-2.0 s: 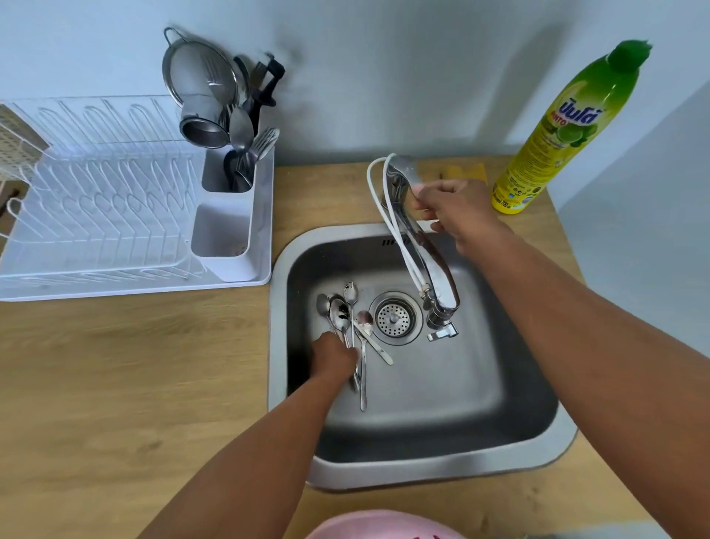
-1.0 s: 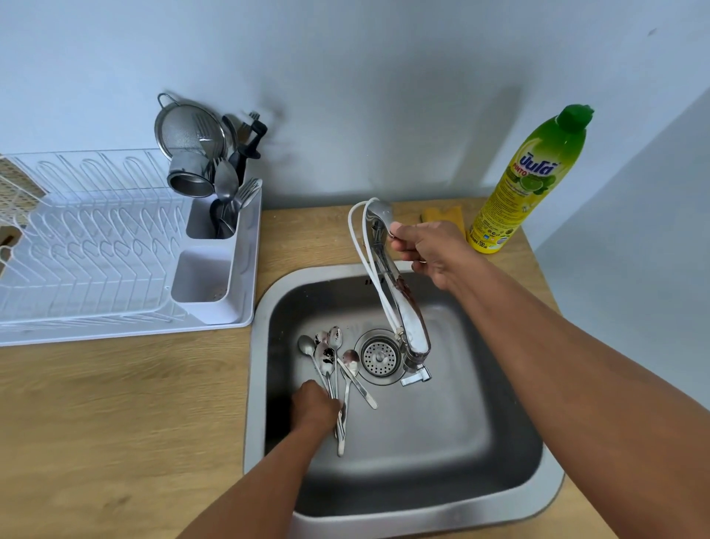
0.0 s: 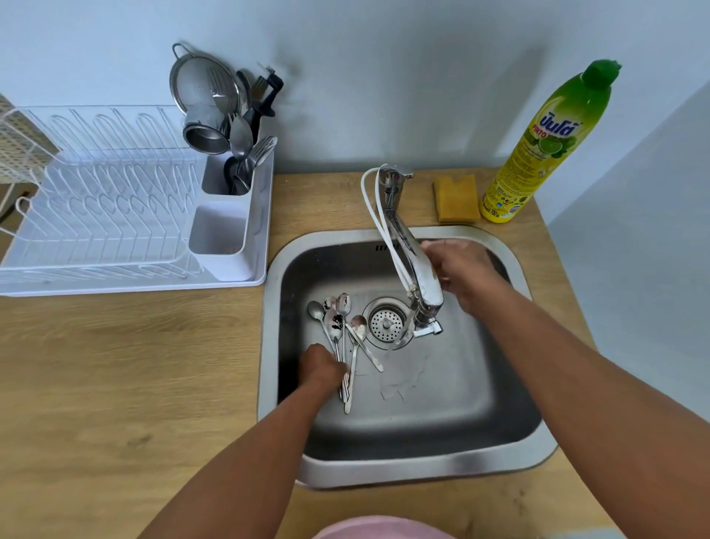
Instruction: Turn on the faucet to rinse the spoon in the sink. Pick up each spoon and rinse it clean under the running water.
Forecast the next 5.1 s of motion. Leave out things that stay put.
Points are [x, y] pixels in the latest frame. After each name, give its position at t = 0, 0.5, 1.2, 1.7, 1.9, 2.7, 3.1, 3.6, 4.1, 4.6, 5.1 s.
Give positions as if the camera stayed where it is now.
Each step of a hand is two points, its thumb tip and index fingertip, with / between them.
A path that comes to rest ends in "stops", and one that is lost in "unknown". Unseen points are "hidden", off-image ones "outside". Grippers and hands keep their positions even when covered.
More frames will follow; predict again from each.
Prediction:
large metal spoon: [363, 347] [363, 347] [348, 327] [356, 331] [359, 334] [395, 344] [396, 339] [395, 347] [415, 356] [420, 369] [417, 352]
metal spoon with patterned handle: [338, 350] [338, 350] [338, 350] [338, 350] [338, 350] [331, 341] [332, 353] [341, 336] stops
left hand: [351, 370]/[341, 375] [343, 370]/[342, 369] [332, 367]/[336, 369] [331, 352]/[321, 355] [335, 356]/[328, 361] [328, 349]/[326, 351] [327, 362]/[334, 363] [377, 331]/[375, 332] [400, 312]/[407, 322] [407, 322]/[417, 315] [403, 315]/[410, 324]
right hand: [420, 249]/[417, 255] [381, 357]/[375, 359] [346, 341]/[352, 341] [361, 344]/[370, 340] [364, 346]/[369, 345] [399, 350]/[394, 355] [396, 342]/[392, 349] [394, 341]/[390, 347] [409, 333]/[401, 344] stops

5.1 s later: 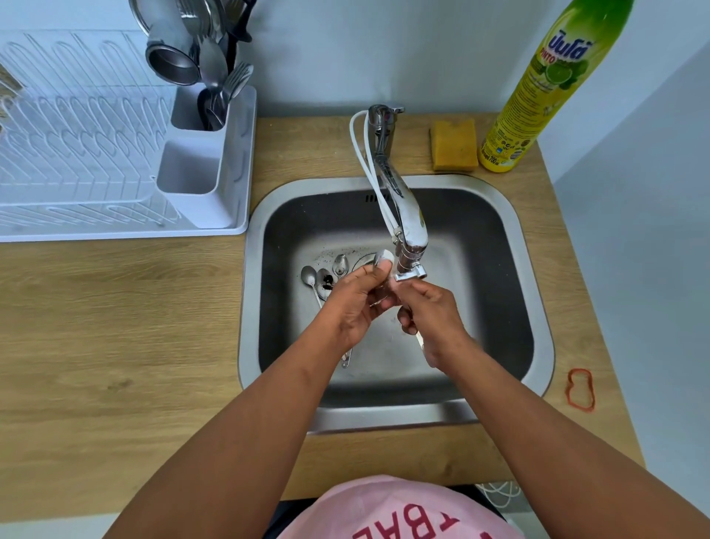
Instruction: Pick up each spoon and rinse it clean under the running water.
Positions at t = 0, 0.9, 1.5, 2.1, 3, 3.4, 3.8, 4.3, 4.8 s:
large metal spoon: [404, 304] [408, 336] [407, 332] [398, 329] [394, 320] [414, 321] [435, 331] hidden hidden
large metal spoon: [347, 353] [347, 353] [347, 353] [347, 353] [347, 353] [355, 314] [361, 317] [393, 319] [405, 320]
left hand: [390, 266]/[397, 276] [387, 269]/[398, 273] [392, 275]/[402, 263] [388, 278]/[390, 267] [386, 274]/[397, 269] [356, 314]/[350, 322] [364, 319]/[359, 324] [382, 314]/[385, 320] [384, 271]/[391, 277]
right hand: [396, 282]/[386, 291] [394, 301]/[384, 309] [395, 300]/[392, 302] [381, 300]/[380, 295] [389, 295]/[387, 301] [411, 309]/[411, 314] [428, 311]/[434, 317] [378, 296]/[377, 302] [390, 294]/[377, 299]

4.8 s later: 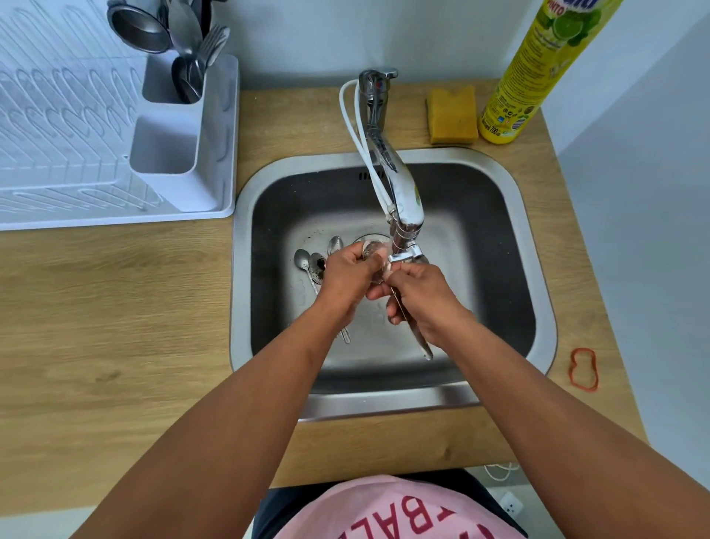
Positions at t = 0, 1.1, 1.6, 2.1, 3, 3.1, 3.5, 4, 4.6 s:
large metal spoon: [401, 303] [434, 297] [431, 303] [423, 281] stops
slim metal teaspoon: [335, 247] [335, 247] [327, 269] [334, 267] [378, 279] [384, 284] [407, 294] [404, 318] [387, 298]
left hand: [379, 252]/[387, 258] [342, 283]/[349, 285] [333, 281]/[334, 285] [343, 286]/[334, 295] [383, 271]/[381, 264] [384, 268]/[387, 260] [394, 264]/[403, 259] [388, 267]/[395, 265] [351, 274]/[356, 278]
right hand: [386, 276]/[373, 282] [427, 272]/[423, 279] [431, 284]/[433, 289] [358, 278]/[358, 281] [383, 290]/[377, 287] [387, 292]/[382, 291] [402, 291]/[398, 293] [390, 274]/[382, 283] [403, 265]/[398, 278]

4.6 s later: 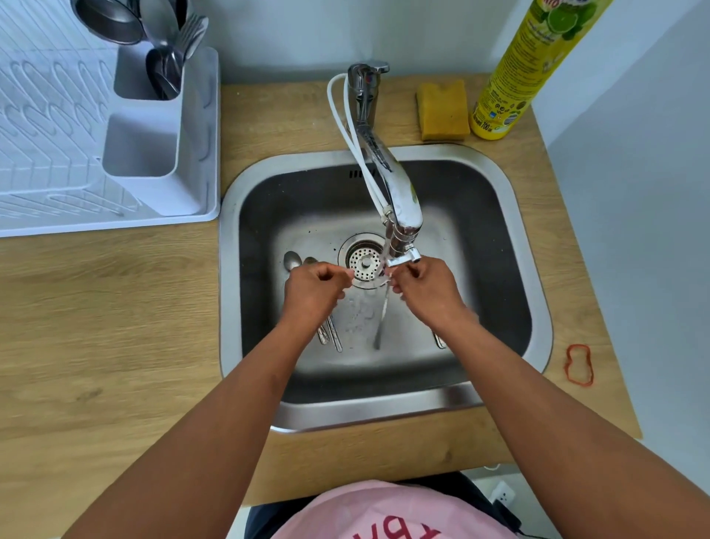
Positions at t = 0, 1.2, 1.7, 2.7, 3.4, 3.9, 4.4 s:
slim metal teaspoon: [385, 302] [433, 266] stops
metal spoon with patterned handle: [328, 317] [352, 304] [378, 274] [391, 283] [407, 314] [381, 301] [389, 305]
left hand: [344, 276]/[349, 280] [355, 303]/[352, 317] [375, 258]/[374, 265] [355, 240]/[380, 260] [397, 263]/[403, 253] [366, 248]/[377, 242] [381, 257]/[389, 249]
right hand: [397, 265]/[392, 279] [353, 287]/[351, 290] [375, 283]/[363, 268] [388, 281]/[390, 269] [395, 277]/[386, 279] [368, 263]/[363, 270] [378, 280]/[373, 276]

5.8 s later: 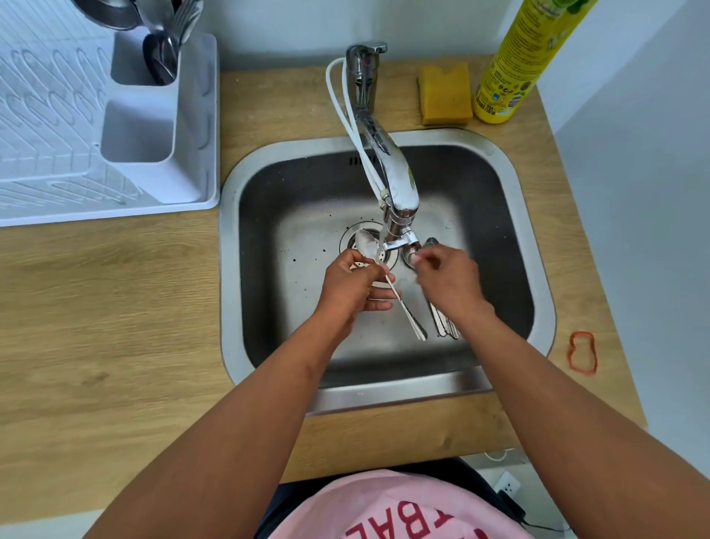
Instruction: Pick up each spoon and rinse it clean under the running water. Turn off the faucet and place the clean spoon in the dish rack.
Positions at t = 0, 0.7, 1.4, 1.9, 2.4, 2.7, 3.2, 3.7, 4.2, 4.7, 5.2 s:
large metal spoon: [434, 311] [434, 311] [434, 311] [431, 295] [396, 288] [387, 281] [385, 287] [383, 288] [377, 290] [354, 268] [339, 256]
large metal spoon: [439, 311] [439, 311] [439, 311] [432, 295] [399, 288] [389, 281] [388, 287] [386, 288] [378, 290] [356, 268] [340, 256]
slim metal teaspoon: [449, 317] [449, 317] [449, 317] [435, 295] [402, 288] [391, 281] hidden hidden hidden hidden hidden
metal spoon with patterned handle: [427, 283] [440, 277] [440, 277] [430, 290] [399, 286] [390, 279] [389, 285] [389, 284] [381, 286] [358, 265] [344, 253]
long thin metal teaspoon: [393, 289] [398, 309] [399, 296] [393, 287] [389, 286] [380, 290] [385, 302] [380, 310] [371, 313] [343, 286] [325, 272]
left hand: [383, 268]/[373, 266] [371, 247]/[379, 255] [377, 247]/[389, 238] [381, 261]/[386, 265] [372, 265]/[376, 262] [364, 264]/[373, 258] [382, 262]/[387, 251] [384, 262]/[388, 265] [378, 274]/[384, 272] [356, 255]/[361, 253] [337, 242]/[344, 241]
right hand: [412, 264]/[408, 266] [392, 307]/[382, 308] [410, 262]/[416, 271] [423, 288]/[430, 285] [386, 276]/[382, 275] [373, 278]/[368, 269] [373, 275]/[366, 270] [374, 276]/[364, 273] [367, 287]/[359, 284] [423, 220]/[416, 208] [385, 70]/[370, 71]

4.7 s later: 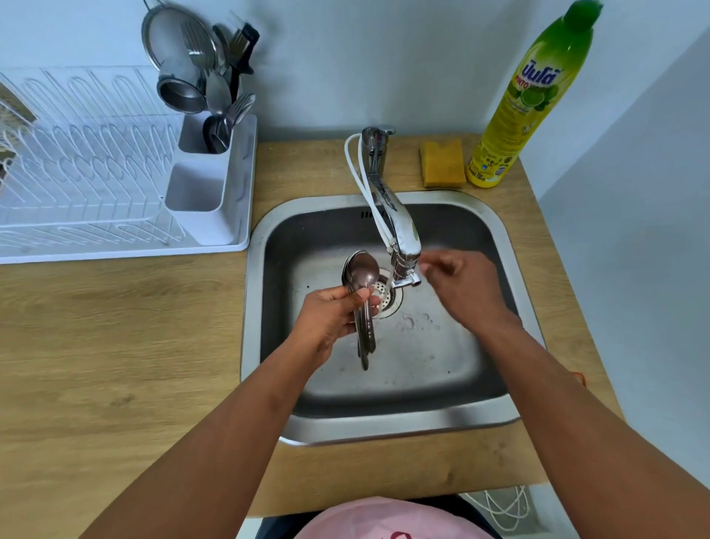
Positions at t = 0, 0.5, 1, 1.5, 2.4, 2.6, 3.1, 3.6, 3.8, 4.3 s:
large metal spoon: [364, 306] [351, 294] [345, 283] [338, 292] [268, 262] [202, 172] [149, 117] [189, 170] [188, 172] [198, 172]
large metal spoon: [365, 306] [352, 294] [346, 283] [339, 292] [270, 262] [204, 172] [150, 116] [191, 170] [189, 172] [199, 172]
metal spoon with patterned handle: [367, 302] [356, 291] [348, 278] [340, 287] [275, 258] [205, 168] [151, 114] [191, 169] [190, 170] [200, 169]
long thin metal teaspoon: [359, 312] [347, 301] [341, 288] [334, 299] [268, 268] [207, 176] [154, 123] [188, 172] [186, 174] [174, 169]
left hand: [365, 294]/[370, 293] [350, 282]/[356, 282] [343, 269]/[348, 269] [336, 276]/[341, 277] [274, 254]/[267, 254] [204, 172]/[191, 175] [153, 124]/[132, 116] [188, 180]/[186, 169] [187, 179]/[184, 174] [160, 163]/[148, 138]
right hand: [424, 265]/[418, 255] [394, 149]/[381, 148] [424, 185]/[412, 175] [342, 334]/[341, 339] [266, 273]/[266, 283] [205, 197]/[239, 211] [161, 144]/[182, 156] [194, 189]/[203, 192] [197, 182]/[204, 172] [216, 166]/[225, 155]

